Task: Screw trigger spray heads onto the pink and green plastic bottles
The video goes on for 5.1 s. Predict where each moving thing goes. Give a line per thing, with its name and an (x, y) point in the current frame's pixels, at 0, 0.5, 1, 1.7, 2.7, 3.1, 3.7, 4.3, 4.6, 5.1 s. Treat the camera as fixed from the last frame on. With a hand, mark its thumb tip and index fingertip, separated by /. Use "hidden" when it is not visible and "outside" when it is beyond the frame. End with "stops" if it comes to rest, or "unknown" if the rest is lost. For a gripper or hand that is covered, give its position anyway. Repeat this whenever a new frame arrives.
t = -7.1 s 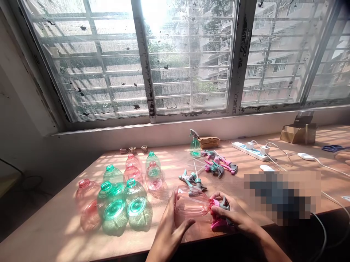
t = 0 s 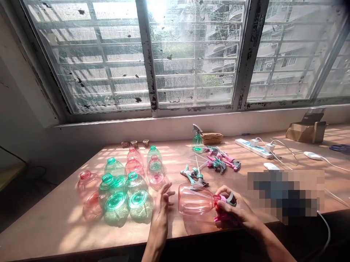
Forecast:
left hand: (164, 193)/(171, 186) (191, 215)/(178, 185) (192, 209)/(178, 181) (194, 214)/(178, 184) (192, 212)/(179, 185) (189, 210)/(177, 183) (191, 210)/(178, 184) (189, 210)/(179, 185) (189, 209)/(176, 184) (187, 207)/(179, 187)

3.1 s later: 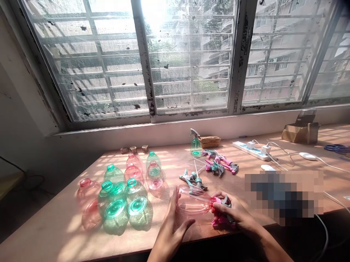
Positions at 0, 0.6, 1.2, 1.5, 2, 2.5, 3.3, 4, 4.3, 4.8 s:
left hand: (189, 215)/(176, 188) (190, 215)/(178, 189) (189, 214)/(178, 190) (188, 214)/(175, 188) (186, 211)/(178, 191) (186, 210)/(181, 193) (184, 209)/(179, 192) (186, 210)/(179, 192) (183, 209)/(180, 193) (183, 209)/(179, 193)

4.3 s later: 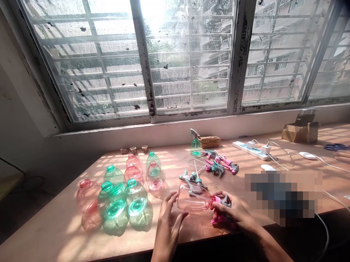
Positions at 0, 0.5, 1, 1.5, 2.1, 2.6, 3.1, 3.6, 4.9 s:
pink plastic bottle: (194, 199) (194, 199) (194, 199) (194, 198) (194, 200) (194, 199) (194, 200) (194, 200) (190, 205)

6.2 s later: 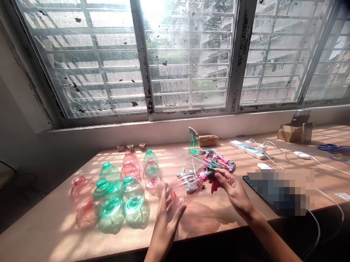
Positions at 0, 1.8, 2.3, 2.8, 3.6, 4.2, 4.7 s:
pink plastic bottle: (186, 188) (183, 150) stops
pink and grey trigger spray head: (212, 177) (184, 136) stops
green plastic bottle: (133, 195) (145, 198) (152, 201) (157, 197) (168, 198) (176, 199) (183, 202)
green and grey trigger spray head: (192, 186) (192, 186) (192, 186) (192, 186) (217, 195) (220, 195) (215, 197)
left hand: (179, 204)/(166, 184) (153, 192)/(143, 180) (155, 198)/(147, 182) (166, 201)/(147, 185) unknown

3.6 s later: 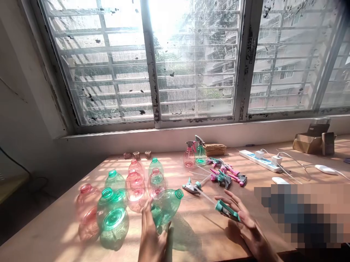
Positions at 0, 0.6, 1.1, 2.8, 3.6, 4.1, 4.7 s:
green plastic bottle: (174, 211) (182, 212) (191, 217) stops
right hand: (239, 209)/(224, 192) (245, 200)/(223, 199) (238, 203)/(218, 210) (213, 220)/(211, 217) (213, 224)/(212, 219) (214, 217)/(214, 215) (214, 219)/(213, 216)

